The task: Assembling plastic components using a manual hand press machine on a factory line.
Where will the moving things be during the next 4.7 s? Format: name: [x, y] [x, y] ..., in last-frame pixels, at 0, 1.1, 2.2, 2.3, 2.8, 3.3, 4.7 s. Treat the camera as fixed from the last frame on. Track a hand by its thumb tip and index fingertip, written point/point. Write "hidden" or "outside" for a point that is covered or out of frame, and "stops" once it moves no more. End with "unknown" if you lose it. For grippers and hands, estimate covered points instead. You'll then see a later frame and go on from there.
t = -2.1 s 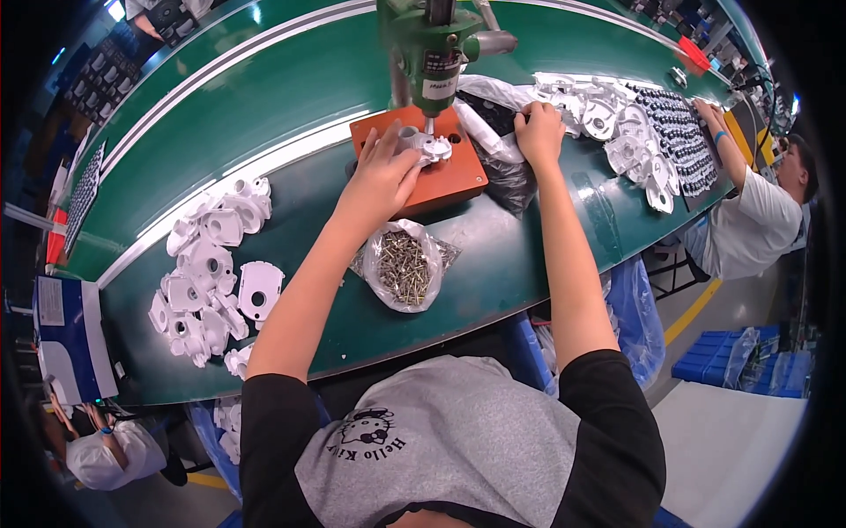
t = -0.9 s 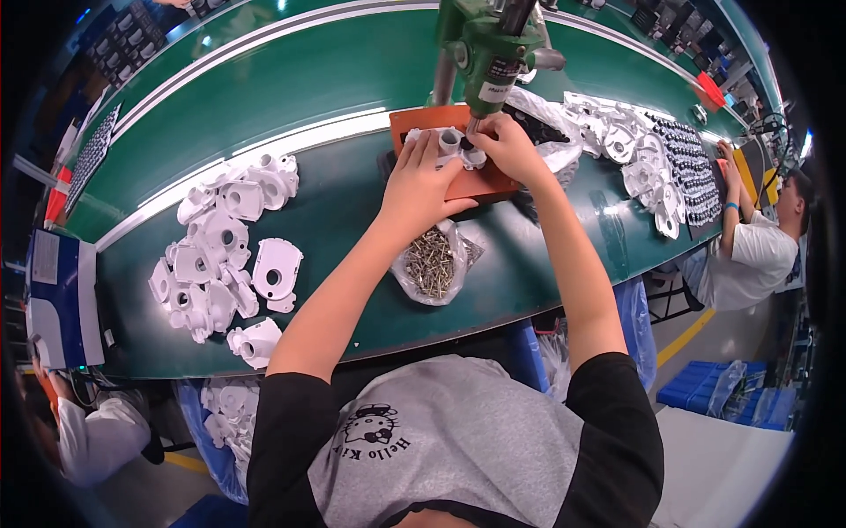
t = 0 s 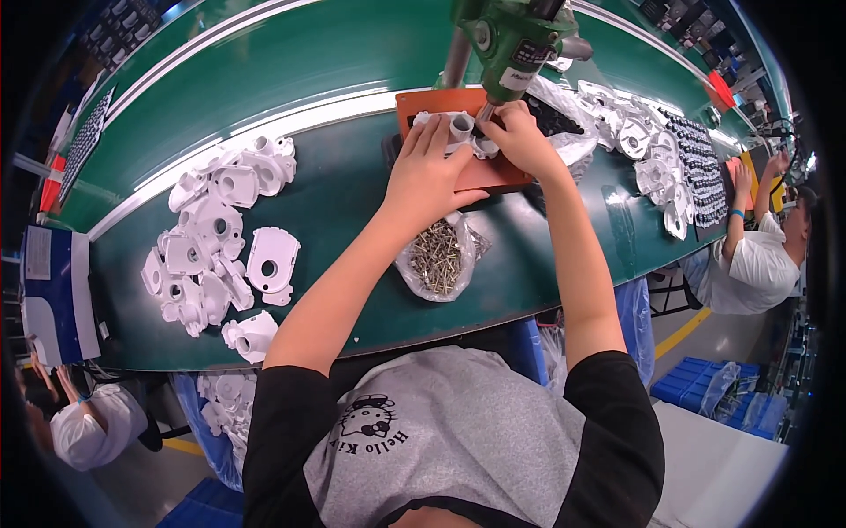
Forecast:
small metal pin: hidden hidden [494, 184] [505, 172] [514, 137] [498, 129] [488, 125]
right hand: [481, 123]/[488, 117] [442, 258]/[445, 248] [499, 185]/[501, 183] [513, 171]/[516, 169] [517, 135]/[514, 140] [504, 126]/[505, 130] [489, 122]/[494, 124]

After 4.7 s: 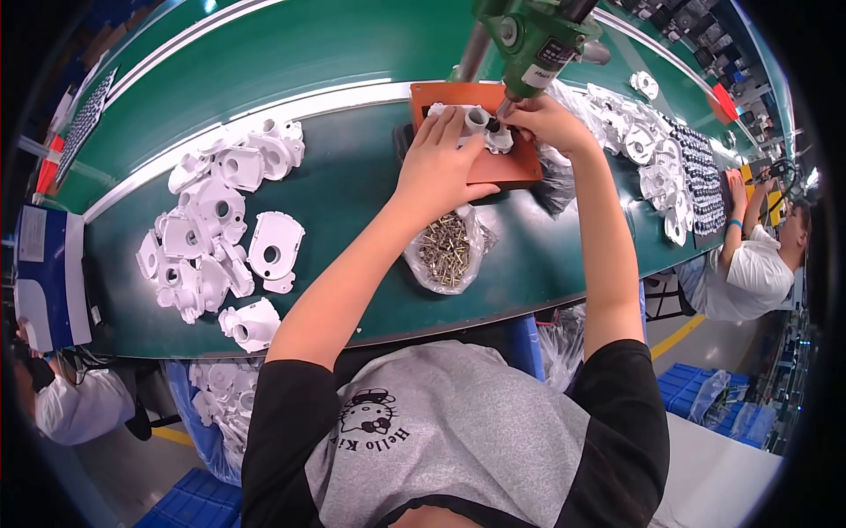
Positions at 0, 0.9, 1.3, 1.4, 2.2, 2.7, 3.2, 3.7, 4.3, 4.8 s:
white plastic housing assembly: [475, 128] [471, 120] [474, 122] [487, 122] [553, 139] [549, 119] [580, 128] [575, 141] [416, 58] [390, 20]
metal press lever with red knob: hidden hidden hidden hidden [622, 14] [598, 1] stops
white plastic housing half with pegs: hidden hidden hidden hidden hidden [671, 218] [656, 228] [641, 232] [634, 241] [644, 249]
left hand: [490, 185]/[478, 141] [494, 190]/[485, 144] [487, 191]/[481, 144] [487, 189]/[478, 141] [478, 183]/[467, 137] [470, 187]/[458, 133] [468, 187]/[460, 135] [468, 156]/[445, 111] [403, 78]/[381, 58] [280, 244]/[267, 207]
right hand: [500, 118]/[505, 120] outside unknown

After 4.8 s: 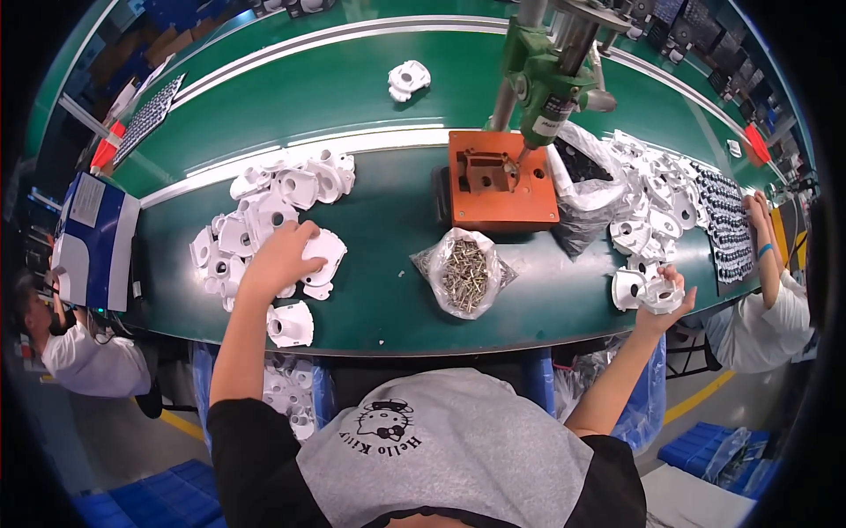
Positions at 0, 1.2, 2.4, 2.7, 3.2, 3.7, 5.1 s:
white plastic housing cover: [321, 256] [418, 275] [434, 280] [445, 292] [510, 298] [504, 184] [500, 167]
white plastic housing half with pegs: [661, 294] [463, 281] [452, 280] [462, 290] [515, 314] [517, 194] [522, 176]
left hand: [323, 258]/[316, 224] [399, 255]/[416, 258] [433, 273]/[426, 273] [452, 297]/[441, 279] [477, 329]/[496, 304] [478, 216]/[484, 205] [495, 187]/[502, 175]
right hand: [694, 290]/[670, 272] [484, 265]/[478, 238] [447, 306]/[464, 240] [467, 296]/[461, 247] [519, 270]/[483, 262] [510, 290]/[466, 294] [566, 166]/[569, 157]

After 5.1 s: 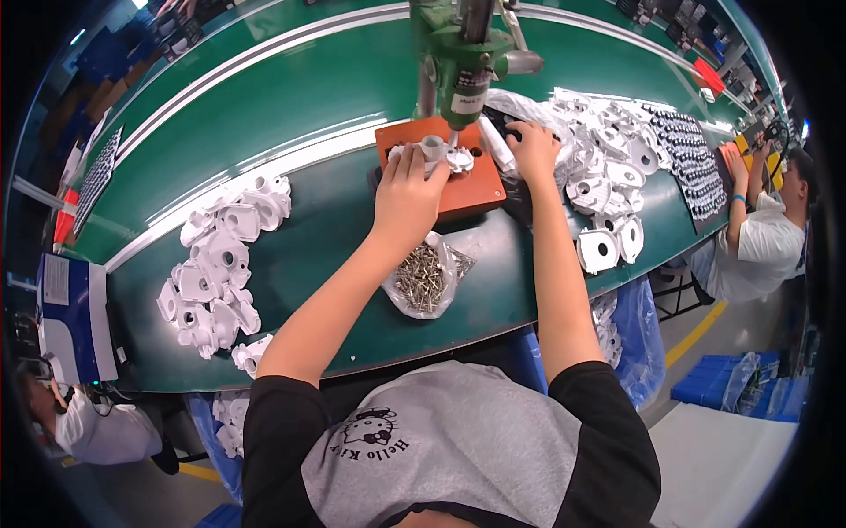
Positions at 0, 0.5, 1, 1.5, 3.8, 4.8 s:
left hand: [433, 176]/[438, 163] [442, 188]/[436, 172] [458, 204]/[435, 173] stops

